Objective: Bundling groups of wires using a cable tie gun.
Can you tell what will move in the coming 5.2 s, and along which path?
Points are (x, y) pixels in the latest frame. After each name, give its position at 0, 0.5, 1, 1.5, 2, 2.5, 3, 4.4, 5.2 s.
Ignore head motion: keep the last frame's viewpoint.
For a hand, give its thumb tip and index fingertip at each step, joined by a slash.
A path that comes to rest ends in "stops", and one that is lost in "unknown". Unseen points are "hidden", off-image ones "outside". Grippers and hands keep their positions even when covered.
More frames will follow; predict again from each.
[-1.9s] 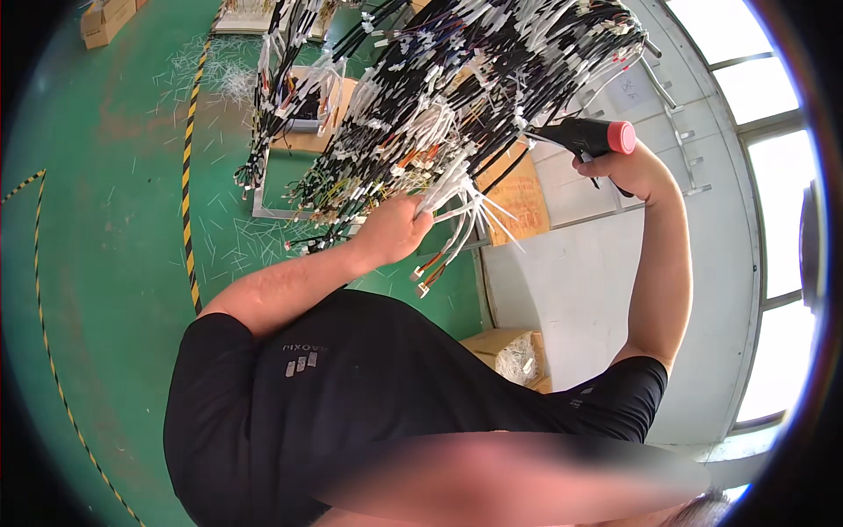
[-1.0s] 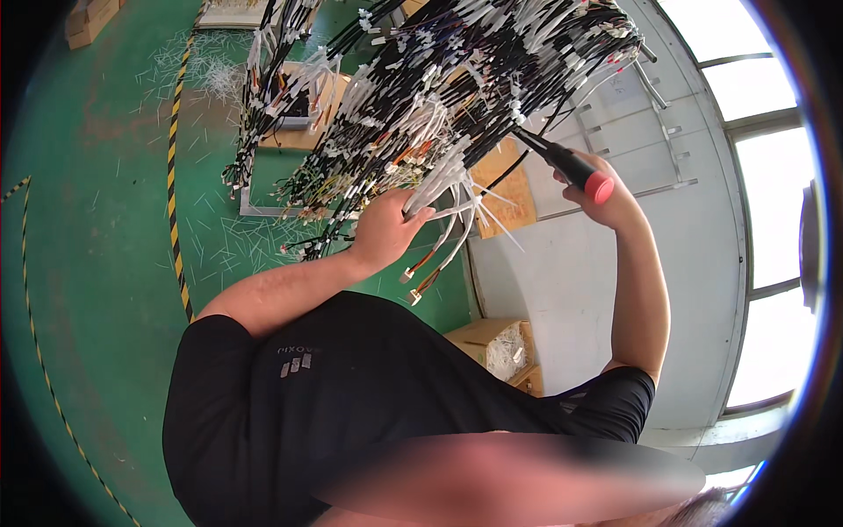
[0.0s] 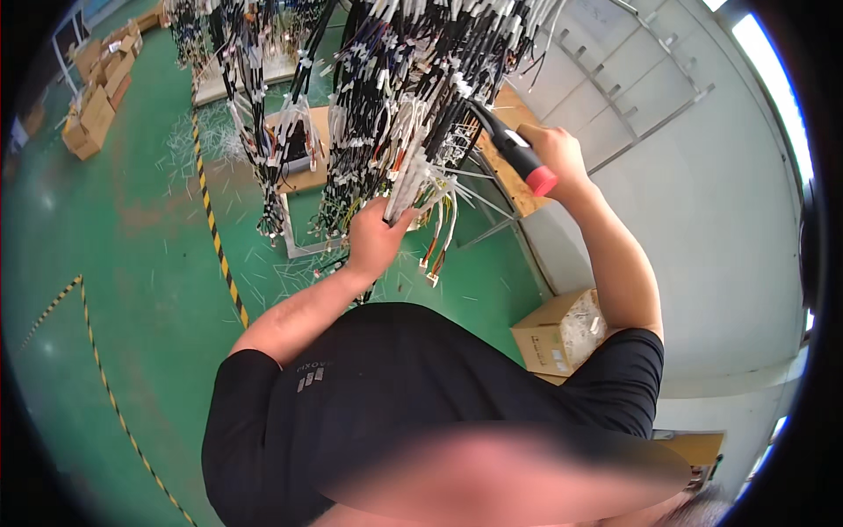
black cable tie gun with red cap: (514, 150) (517, 201) (517, 233) (512, 228) (514, 243) (511, 213) (523, 182) (498, 208) (507, 219)
bundle of black and white wires: (418, 166) (406, 165) (402, 167) (388, 167) (407, 174) (419, 175) (416, 171) stops
left hand: (414, 212)/(403, 209) (405, 211)/(402, 204) (393, 203)/(394, 179) (379, 193)/(387, 195) (394, 189)/(414, 194) (404, 195)/(424, 199) (398, 190)/(420, 198) (420, 201)/(414, 185) (415, 196)/(416, 190)
right hand: (518, 155)/(523, 148) (525, 193)/(528, 170) (494, 240)/(496, 219) (492, 238)/(492, 219) (493, 256)/(497, 232) (511, 219)/(500, 190) (504, 205)/(494, 180) (482, 229)/(485, 212) (489, 231)/(491, 197)

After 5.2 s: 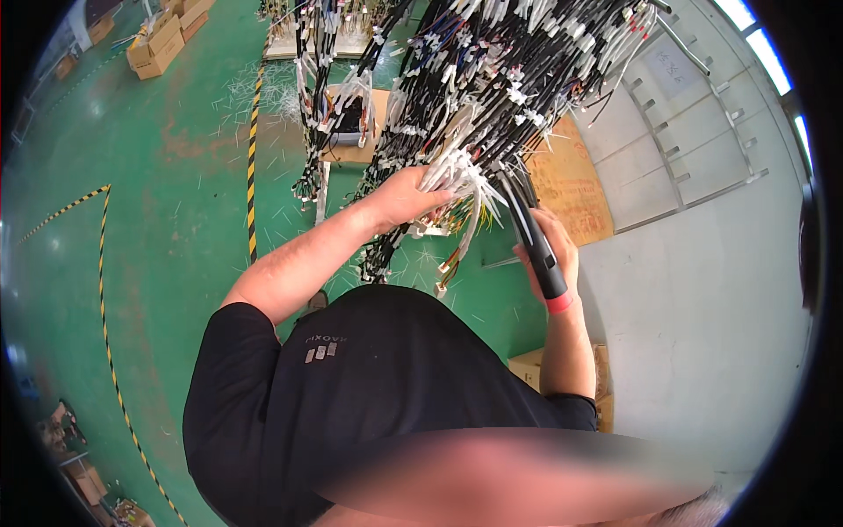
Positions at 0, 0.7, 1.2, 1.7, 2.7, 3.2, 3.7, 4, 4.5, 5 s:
black cable tie gun with red cap: (535, 241) (519, 222) (508, 247) (521, 250) (532, 211) (528, 214) (519, 218) (508, 225) (574, 211) (532, 194)
bundle of black and white wires: (456, 167) (451, 164) (454, 167) (455, 167) (447, 155) (444, 155) (448, 153) (446, 152) (436, 149) (439, 157)
left hand: (451, 194)/(454, 190) (441, 177)/(453, 174) (461, 200)/(460, 180) (457, 199)/(455, 180) (432, 162)/(447, 158) (433, 164)/(454, 154) (442, 171)/(459, 158) (438, 169)/(456, 157) (425, 148)/(437, 157) (430, 157)/(435, 123)
right hand: (514, 248)/(525, 215) (514, 228)/(516, 200) (521, 233)/(522, 209) (518, 237)/(529, 211) (510, 228)/(513, 198) (505, 226)/(510, 192) (490, 236)/(495, 212) (487, 230)/(502, 216) (542, 219)/(547, 195) (510, 205)/(509, 185)

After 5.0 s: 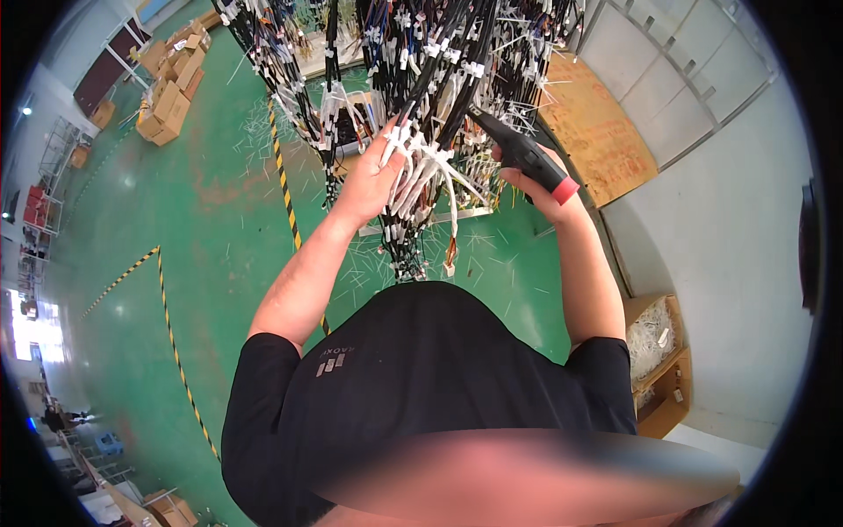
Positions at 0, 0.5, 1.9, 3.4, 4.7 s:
black cable tie gun with red cap: (526, 155) (523, 145) (512, 168) (529, 257) (508, 205)
bundle of black and white wires: (414, 148) (411, 148) (414, 147) (442, 153) (435, 146)
left hand: (403, 151)/(400, 115) (407, 156)/(409, 122) (409, 154)/(417, 139) (434, 177)/(445, 172) (429, 172)/(434, 179)
right hand: (503, 176)/(499, 154) (508, 168)/(496, 144) (498, 174)/(501, 150) (499, 267)/(509, 237) (489, 225)/(494, 195)

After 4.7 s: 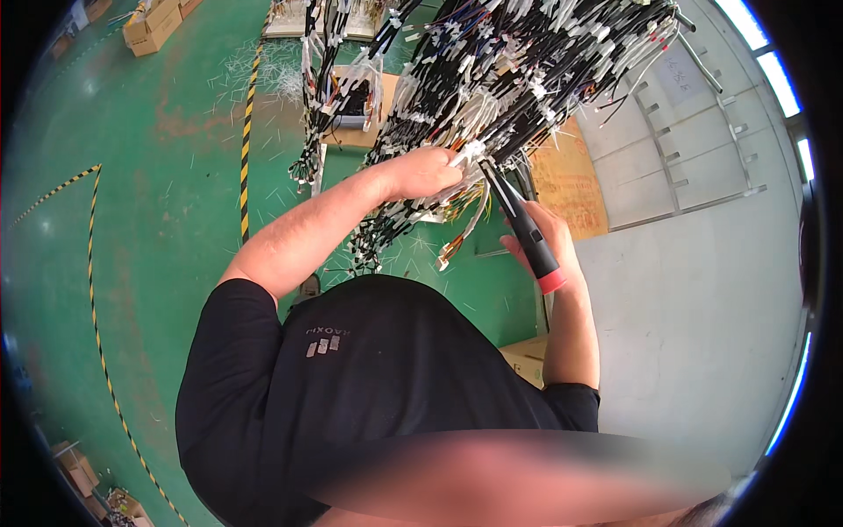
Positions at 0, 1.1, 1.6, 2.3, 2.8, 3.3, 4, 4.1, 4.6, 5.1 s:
black cable tie gun with red cap: (526, 229) (559, 213) (550, 219) (544, 232) (551, 233) (533, 236) (525, 178) (532, 191) (550, 217) (518, 245)
bundle of black and white wires: (472, 154) (465, 148) (466, 146) (459, 144) (462, 146) (463, 147) (439, 134) (436, 133) (451, 152) (447, 143)
left hand: (460, 176)/(457, 184) (466, 185)/(462, 177) (460, 182)/(455, 173) (460, 179)/(459, 169) (460, 185)/(460, 168) (461, 186)/(464, 170) (438, 170)/(445, 146) (434, 175)/(445, 155) (446, 193)/(455, 173) (440, 187)/(449, 166)
right hand: (504, 242)/(515, 217) (536, 235)/(536, 210) (524, 240)/(527, 208) (517, 236)/(530, 211) (529, 248)/(533, 218) (517, 242)/(533, 231) (498, 199)/(497, 169) (502, 210)/(502, 183) (518, 231)/(526, 194) (521, 237)/(525, 213)

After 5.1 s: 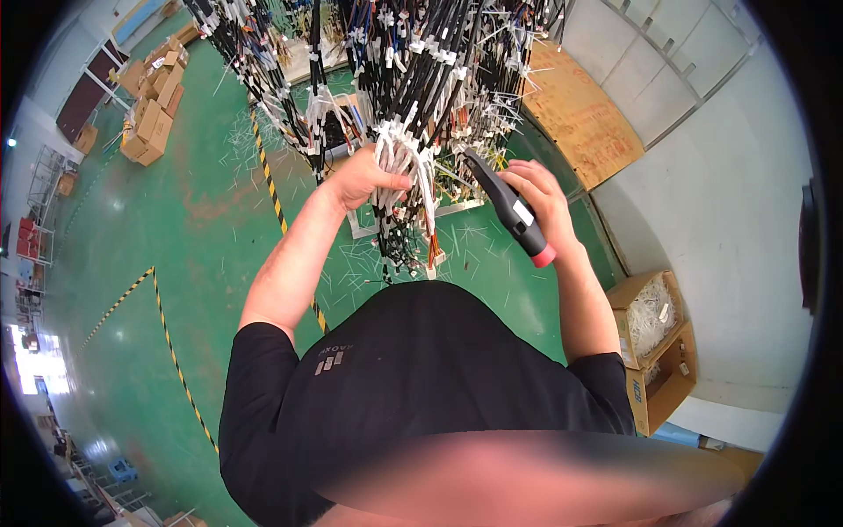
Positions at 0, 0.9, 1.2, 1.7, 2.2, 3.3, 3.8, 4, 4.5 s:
black cable tie gun with red cap: (511, 211) (511, 199) (513, 205) (493, 217) (503, 182) (585, 138) (596, 137) (594, 135) (558, 114)
bundle of black and white wires: (400, 141) (398, 142) (399, 141) (395, 140) (387, 137) (559, 143) (568, 143) (564, 142) (535, 110)
bundle of black and white wires: hidden hidden hidden hidden hidden (466, 81) (466, 81) (463, 84) (461, 107)
left hand: (410, 185)/(415, 161) (412, 184)/(416, 160) (412, 187)/(417, 160) (408, 186)/(415, 161) (395, 177)/(398, 163) (462, 67)/(446, 55) (466, 75)/(465, 63) (466, 68)/(454, 65) (450, 90)/(442, 90)
right hand: (513, 200)/(504, 175) (500, 211)/(488, 181) (497, 215)/(487, 185) (482, 214)/(493, 204) (466, 197)/(475, 168) (593, 162)/(577, 162) (603, 155)/(590, 155) (601, 156)/(587, 156) (554, 133)/(535, 102)

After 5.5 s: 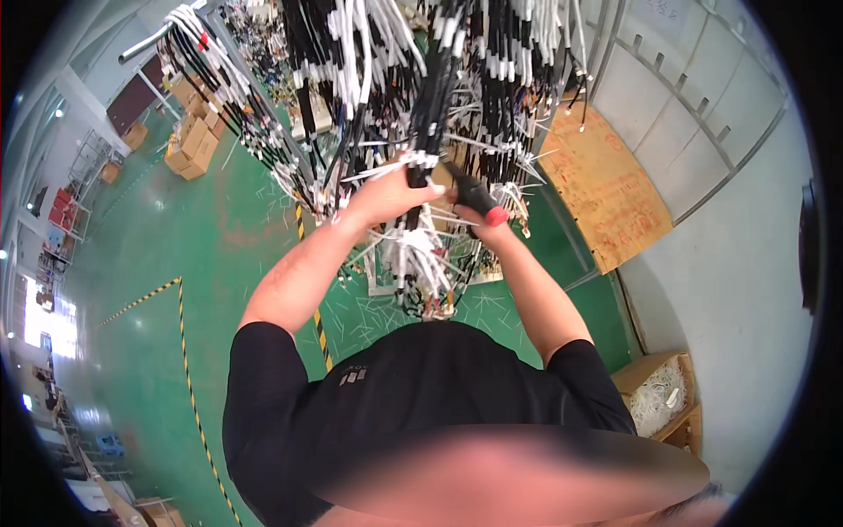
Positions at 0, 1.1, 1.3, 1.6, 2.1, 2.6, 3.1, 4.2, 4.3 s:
black cable tie gun with red cap: (474, 195) (479, 221) (481, 214) (446, 268) (518, 251) (565, 220) (541, 207) (570, 217) (564, 218)
bundle of black and white wires: (416, 240) (414, 240) (399, 249) (397, 247) (390, 249) (412, 243) (425, 242) (418, 241) (418, 239)
left hand: (441, 195)/(428, 185) (412, 263)/(425, 265) unknown
right hand: (454, 206)/(452, 184) (460, 237)/(454, 222) (468, 236)/(462, 219) (427, 274)/(428, 257) (496, 262)/(496, 239) (545, 240)/(537, 210) (532, 231)/(521, 201) (546, 231)/(550, 202) (544, 234)/(546, 209)

